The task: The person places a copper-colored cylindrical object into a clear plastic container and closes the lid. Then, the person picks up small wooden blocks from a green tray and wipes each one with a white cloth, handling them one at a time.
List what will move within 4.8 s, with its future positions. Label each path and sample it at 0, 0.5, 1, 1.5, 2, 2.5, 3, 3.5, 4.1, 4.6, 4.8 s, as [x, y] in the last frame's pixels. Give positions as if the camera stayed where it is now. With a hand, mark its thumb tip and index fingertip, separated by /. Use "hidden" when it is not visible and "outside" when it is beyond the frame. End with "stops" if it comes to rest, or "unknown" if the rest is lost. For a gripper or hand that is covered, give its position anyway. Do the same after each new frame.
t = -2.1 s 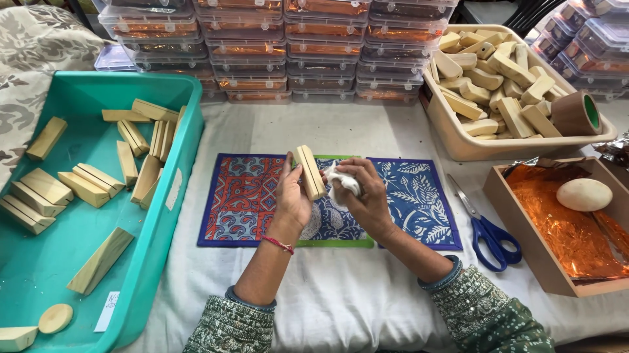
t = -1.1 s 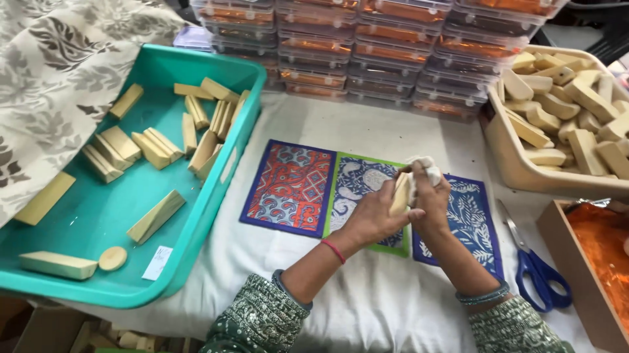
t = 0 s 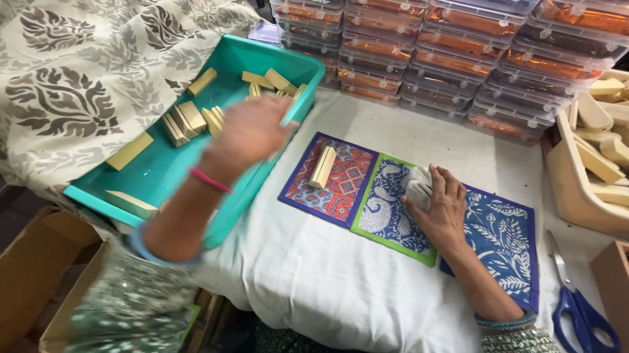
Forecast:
slotted wooden block: [210, 178] [210, 178] [215, 177] [334, 136] [409, 177] [413, 168] [416, 168] [412, 182] [412, 177] [416, 169] [413, 178]
white cloth: [419, 186] [409, 186] [411, 184] [411, 180] [436, 160] [401, 178] [401, 178] [433, 157] [443, 159] [404, 177] [431, 160]
left hand: [295, 125]/[286, 105] [144, 149]/[144, 143] [218, 184]/[210, 171] [338, 152]/[331, 119] [393, 155]/[417, 159] [386, 150]/[417, 153] [385, 147]/[422, 157] [395, 153]/[419, 169] [401, 160]/[418, 159] [398, 162]/[415, 151] [406, 166]/[421, 151]
right hand: [403, 200]/[432, 167] [401, 204]/[410, 179] [404, 204]/[410, 179] [417, 198]/[411, 183] [444, 182]/[444, 166] [411, 200]/[402, 191] [411, 204]/[401, 190] [431, 185]/[424, 175] [445, 178]/[442, 170] [414, 199]/[406, 189] [436, 186]/[433, 169]

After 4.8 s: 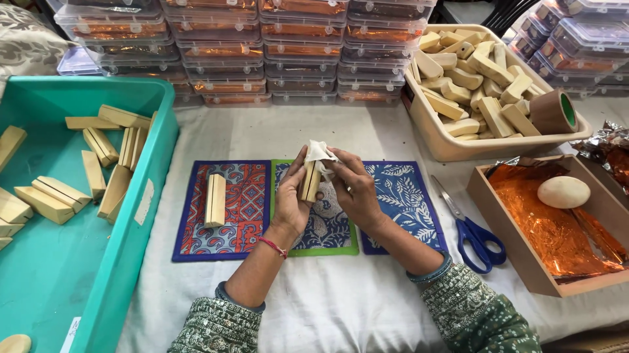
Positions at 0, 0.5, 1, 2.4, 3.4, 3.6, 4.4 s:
slotted wooden block: [310, 178] [307, 179] [308, 169] [313, 187] [291, 173] [294, 170] [306, 172]
white cloth: [318, 155] [308, 170] [298, 191] [318, 157] [307, 189] [319, 181] [298, 195]
left hand: [300, 167]/[308, 147] [281, 160]/[305, 165] [276, 159]/[311, 156] [294, 161]/[319, 162] [278, 161]/[286, 151] [282, 158]/[291, 149] [274, 157]/[311, 162]
right hand: [333, 177]/[324, 163] [322, 185]/[316, 180] [317, 206]/[306, 198] [330, 178]/[324, 163] [311, 211]/[302, 202] [332, 185]/[326, 181] [313, 213]/[309, 205]

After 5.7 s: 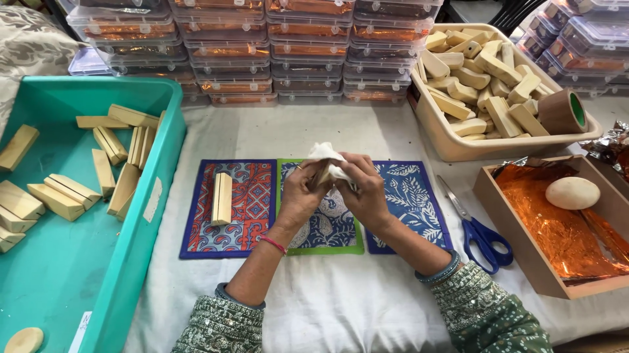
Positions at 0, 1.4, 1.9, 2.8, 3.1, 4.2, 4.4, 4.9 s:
slotted wooden block: [320, 176] [308, 180] [304, 173] [317, 159] [314, 175] [297, 171] [309, 185] [299, 178]
white cloth: [328, 160] [332, 157] [298, 198] [355, 156] [319, 164] [301, 189] [308, 171] [297, 211]
left hand: [335, 183]/[331, 161] [307, 164]/[310, 152] [266, 153]/[300, 146] [313, 165]/[300, 154] [331, 179]/[316, 160] [281, 156]/[302, 145] [299, 166]/[319, 157] [282, 158]/[307, 154]
right hand: [335, 176]/[336, 161] [337, 178]/[333, 160] [321, 215]/[305, 202] [349, 159]/[353, 150] [332, 190]/[324, 164] [321, 214]/[310, 190] [321, 199]/[315, 177] [319, 231]/[305, 215]

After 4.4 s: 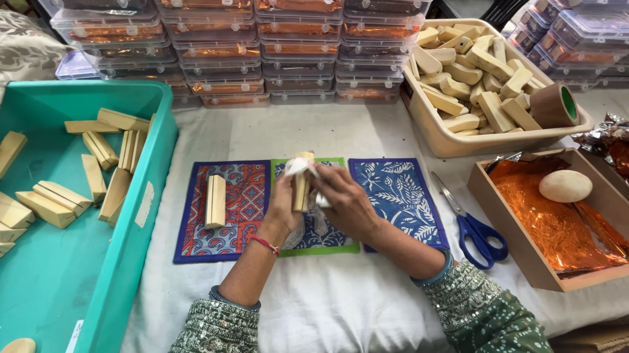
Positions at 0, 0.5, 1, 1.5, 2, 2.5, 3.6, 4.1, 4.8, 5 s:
slotted wooden block: [302, 183] [291, 177] [314, 193] [321, 191] [293, 183] [285, 182] [330, 202] [313, 183] [335, 181] [333, 205]
white cloth: [300, 170] [290, 210] [325, 160] [344, 174] [290, 205] [315, 203] [335, 168] [335, 186] [346, 194] [348, 200]
left hand: [291, 165]/[311, 155] [274, 157]/[299, 153] [299, 161]/[327, 183] [312, 172]/[324, 160] [278, 168]/[285, 168] [268, 161]/[282, 162] [331, 177]/[338, 194] [299, 167]/[305, 167] [343, 183]/[346, 202] [324, 176]/[347, 187]
right hand: [314, 198]/[307, 176] [313, 230]/[298, 214] [320, 181]/[322, 158] [338, 163]/[347, 175] [316, 217]/[305, 209] [321, 211]/[316, 203] [327, 182]/[331, 168] [325, 181]/[339, 188] [330, 173]/[339, 183] [343, 167]/[334, 174]

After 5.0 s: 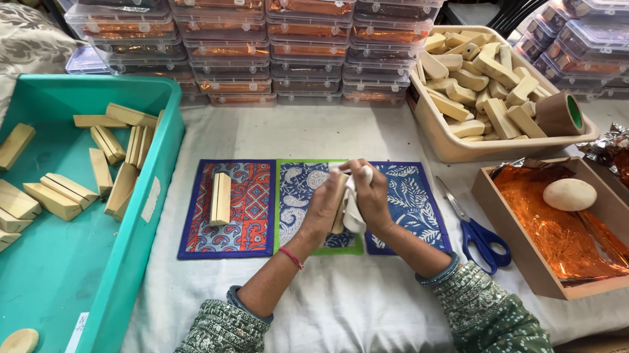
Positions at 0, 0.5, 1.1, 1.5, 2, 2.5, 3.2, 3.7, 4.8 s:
slotted wooden block: [339, 204] [314, 179] [345, 195] [344, 203] [337, 178] [332, 186] [338, 177] [349, 196] [312, 173]
white cloth: [354, 199] [318, 182] [372, 176] [355, 185] [370, 180] [353, 187] [331, 197] [374, 170] [337, 191]
left hand: [332, 174]/[353, 186] [300, 164]/[319, 161] [351, 191]/[357, 182] [359, 209]/[355, 200] [349, 186]/[340, 179] [311, 169]/[336, 173] [310, 169]/[347, 173] [342, 175]/[356, 195] [314, 165]/[324, 168]
right hand: [351, 166]/[341, 173] [316, 204]/[316, 173] [361, 151]/[368, 168] [348, 168]/[348, 173] [362, 155]/[366, 173] [347, 179]/[352, 176] [331, 207]/[327, 197] [365, 153]/[361, 168] [322, 196]/[329, 196]

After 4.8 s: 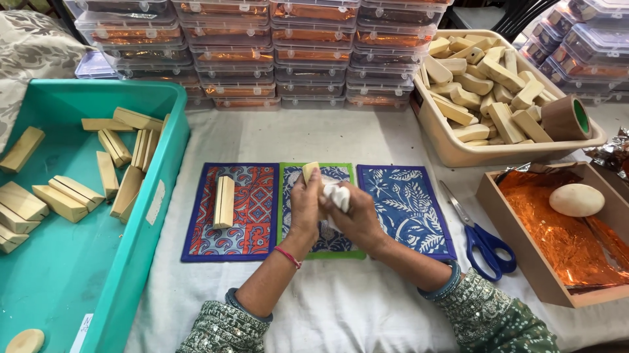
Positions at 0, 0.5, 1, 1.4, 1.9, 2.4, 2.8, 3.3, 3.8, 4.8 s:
slotted wooden block: [312, 177] [315, 176] [343, 222] [340, 212] [301, 183] [320, 207] [303, 186] [339, 173] [334, 160] [344, 173]
white cloth: [336, 195] [322, 198] [344, 182] [360, 177] [312, 209] [323, 191] [325, 194] [374, 154] [330, 181] [368, 156]
left hand: [313, 170]/[324, 173] [307, 169]/[326, 172] [336, 185]/[355, 190] [337, 182]/[344, 186] [287, 169]/[302, 170] [313, 174]/[321, 171] [283, 166]/[286, 166] [330, 176]/[333, 166] [333, 187]/[330, 173] [346, 192]/[336, 165]
right hand: [322, 200]/[328, 200] [317, 209]/[315, 184] [338, 188]/[341, 180] [352, 168]/[355, 175] [319, 226]/[303, 197] [324, 205]/[325, 171] [320, 206]/[316, 182] [369, 153]/[371, 139] [328, 203]/[315, 185] [366, 153]/[358, 151]

